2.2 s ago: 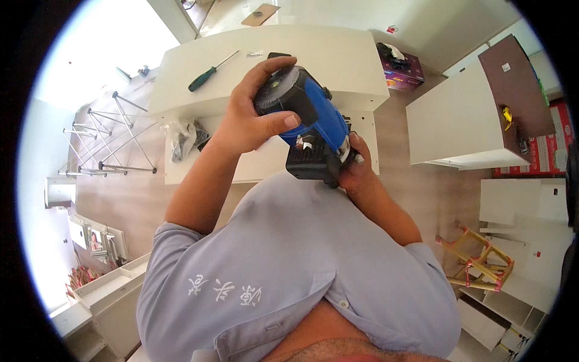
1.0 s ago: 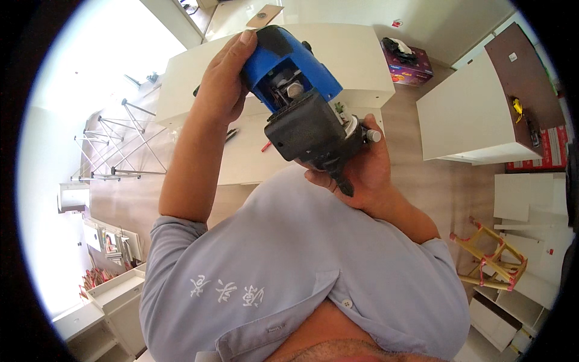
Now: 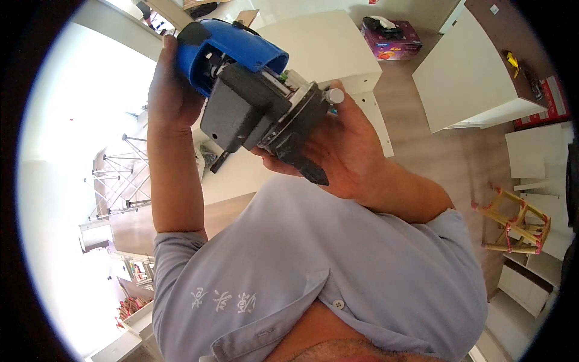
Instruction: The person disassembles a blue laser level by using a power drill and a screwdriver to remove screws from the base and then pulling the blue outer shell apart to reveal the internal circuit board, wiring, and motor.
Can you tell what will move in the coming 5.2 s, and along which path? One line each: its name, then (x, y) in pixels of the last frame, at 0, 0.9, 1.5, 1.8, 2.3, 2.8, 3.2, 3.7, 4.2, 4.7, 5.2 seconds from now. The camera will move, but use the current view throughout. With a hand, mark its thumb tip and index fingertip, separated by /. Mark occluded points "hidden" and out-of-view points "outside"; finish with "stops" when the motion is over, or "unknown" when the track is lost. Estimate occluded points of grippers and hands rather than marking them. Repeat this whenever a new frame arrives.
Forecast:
blue laser level shell: (231, 63) (244, 54) (289, 105) (314, 124) (359, 130) (363, 142) (343, 142) (334, 143) (328, 151) (340, 147) (342, 150)
laser level base with inner mechanism: (294, 122) (303, 111) (350, 150) (364, 161) (397, 157) (406, 152) (398, 152) (400, 150) (400, 157) (413, 159) (413, 160)
left hand: (166, 39)/(201, 34) (185, 31)/(214, 32) (234, 83)/(255, 61) (272, 119)/(282, 75) (359, 153)/(318, 96) (376, 169)/(323, 128) (359, 166)/(314, 139) (321, 170)/(322, 136) (285, 165)/(325, 129) (296, 156)/(339, 121) (305, 150)/(347, 119)
right hand: (338, 79)/(275, 97) (344, 74)/(278, 96) (367, 113)/(310, 125) (378, 127)/(329, 130) (403, 128)/(368, 125) (404, 143)/(387, 124) (404, 147)/(388, 129) (407, 170)/(393, 123) (403, 187)/(407, 125) (417, 191)/(423, 127) (417, 193)/(428, 133)

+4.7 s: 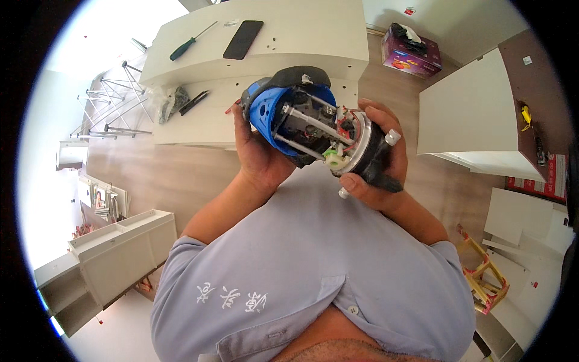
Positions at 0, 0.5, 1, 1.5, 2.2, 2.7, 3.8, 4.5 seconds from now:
blue laser level shell: (279, 110) (277, 113) (290, 119) (318, 108) (342, 101) (343, 99) (351, 99) (362, 117)
laser level base with inner mechanism: (344, 140) (343, 142) (357, 151) (372, 132) (385, 137) (386, 134) (366, 151) (374, 161)
small black battery pack: hidden hidden hidden hidden hidden hidden (304, 114) (217, 117)
left hand: (227, 104)/(290, 86) (239, 102)/(294, 84) (235, 125)/(281, 96) (316, 136)/(277, 86) (337, 136)/(313, 103) (340, 131)/(322, 101) (331, 127)/(307, 97) (226, 120)/(206, 109)
right hand: (339, 179)/(370, 109) (339, 181)/(373, 117) (329, 172)/(360, 110) (355, 135)/(360, 88) (377, 121)/(358, 101) (370, 127)/(377, 92) (394, 120)/(361, 100) (394, 136)/(378, 123)

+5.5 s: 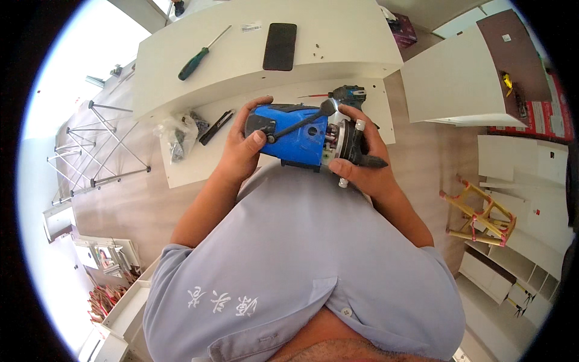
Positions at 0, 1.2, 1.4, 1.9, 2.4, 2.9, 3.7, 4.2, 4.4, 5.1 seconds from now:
blue laser level shell: (288, 134) (252, 128) (252, 126) (246, 124) (245, 125) (241, 126) (221, 147) (225, 132) (231, 133) (241, 144)
laser level base with inner mechanism: (346, 145) (321, 139) (318, 138) (312, 136) (308, 137) (304, 145) (305, 177) (302, 187) (300, 187) (297, 206)
left hand: (260, 133)/(270, 101) (207, 120)/(244, 102) (206, 118)/(246, 101) (203, 123)/(245, 100) (205, 111)/(236, 94) (197, 116)/(236, 94) (170, 156)/(198, 90) (153, 114)/(204, 73) (158, 113)/(211, 76) (177, 114)/(230, 86)
right hand: (331, 166)/(346, 110) (314, 166)/(329, 103) (314, 162)/(327, 103) (309, 167)/(325, 98) (309, 160)/(319, 100) (325, 175)/(321, 100) (335, 214)/(313, 131) (354, 205)/(301, 120) (348, 213)/(305, 121) (335, 236)/(315, 160)

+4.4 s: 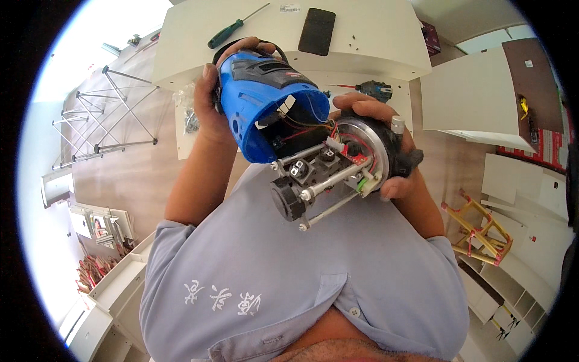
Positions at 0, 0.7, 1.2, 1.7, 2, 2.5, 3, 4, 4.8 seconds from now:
blue laser level shell: (270, 101) (278, 115) (283, 117) (287, 118) (284, 123) (282, 126) (296, 123) (312, 110) (314, 106)
laser level base with inner mechanism: (344, 166) (336, 186) (332, 192) (331, 200) (329, 206) (332, 210) (346, 215) (366, 190) (368, 175)
left hand: (194, 67)/(257, 41) (215, 71)/(275, 54) (234, 65)/(290, 61) (233, 58)/(297, 56) (225, 60)/(297, 56) (230, 62)/(301, 57) (247, 54)/(315, 57) (271, 54)/(300, 70) (254, 62)/(286, 73)
right hand: (388, 198)/(357, 100) (368, 221)/(366, 140) (353, 226)/(366, 164) (351, 233)/(376, 181) (353, 239)/(380, 190) (353, 243)/(377, 195) (371, 250)/(397, 184) (399, 232)/(416, 135) (398, 217)/(415, 123)

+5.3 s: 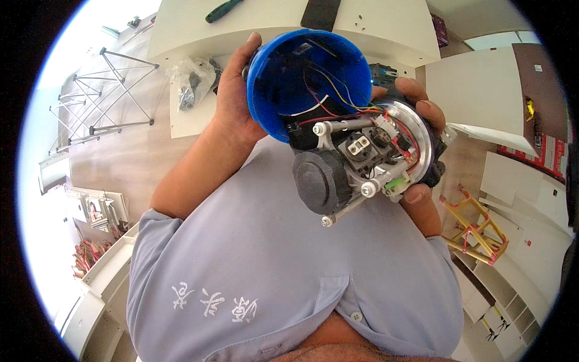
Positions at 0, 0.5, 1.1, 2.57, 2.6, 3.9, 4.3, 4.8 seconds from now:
blue laser level shell: (308, 83) (302, 84) (301, 74) (274, 83) (275, 83) (296, 54) (294, 63) (286, 61)
laser level base with inner mechanism: (369, 156) (365, 160) (363, 142) (335, 145) (336, 145) (382, 87) (374, 90) (365, 89)
left hand: (253, 46)/(285, 51) (260, 51)/(291, 56) (248, 36)/(289, 39) (218, 35)/(270, 27) (219, 34)/(271, 27) (227, 44)/(264, 39) (231, 52)/(265, 43) (229, 55)/(263, 47)
right hand: (406, 206)/(424, 97) (401, 207)/(423, 103) (402, 193)/(416, 83) (359, 193)/(383, 117) (359, 192)/(383, 116) (417, 90)/(367, 65) (420, 98)/(371, 70) (400, 112)/(378, 78)

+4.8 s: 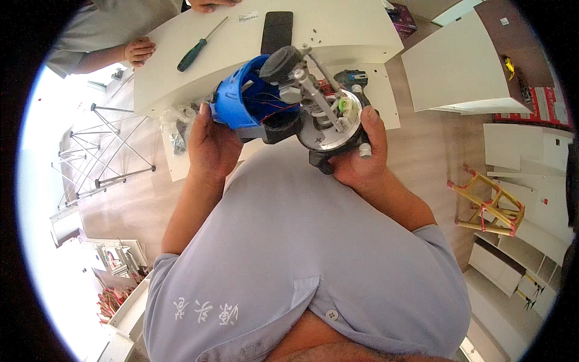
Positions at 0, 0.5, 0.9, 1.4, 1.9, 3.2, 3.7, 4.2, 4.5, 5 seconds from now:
blue laser level shell: (249, 95) (241, 104) (246, 111) (279, 112) (294, 123) (277, 110) (281, 110) (283, 106) (284, 105) (279, 110)
laser level base with inner mechanism: (317, 104) (297, 133) (294, 143) (338, 129) (338, 128) (314, 125) (321, 123) (323, 116) stops
left hand: (198, 103)/(227, 88) (193, 108)/(232, 86) (191, 108)/(239, 94) (236, 93)/(269, 94) (265, 107)/(279, 107) (255, 96)/(259, 95) (258, 98)/(265, 97) (263, 95)/(265, 104) (269, 89)/(268, 97) (264, 108)/(265, 99)
right hand: (351, 115)/(329, 89) (336, 154)/(319, 84) (344, 160)/(313, 87) (370, 108)/(314, 95) (360, 110)/(320, 110) (331, 107)/(319, 113) (335, 109)/(325, 116) (341, 112)/(332, 118) (346, 112)/(339, 117) (351, 119)/(344, 122)

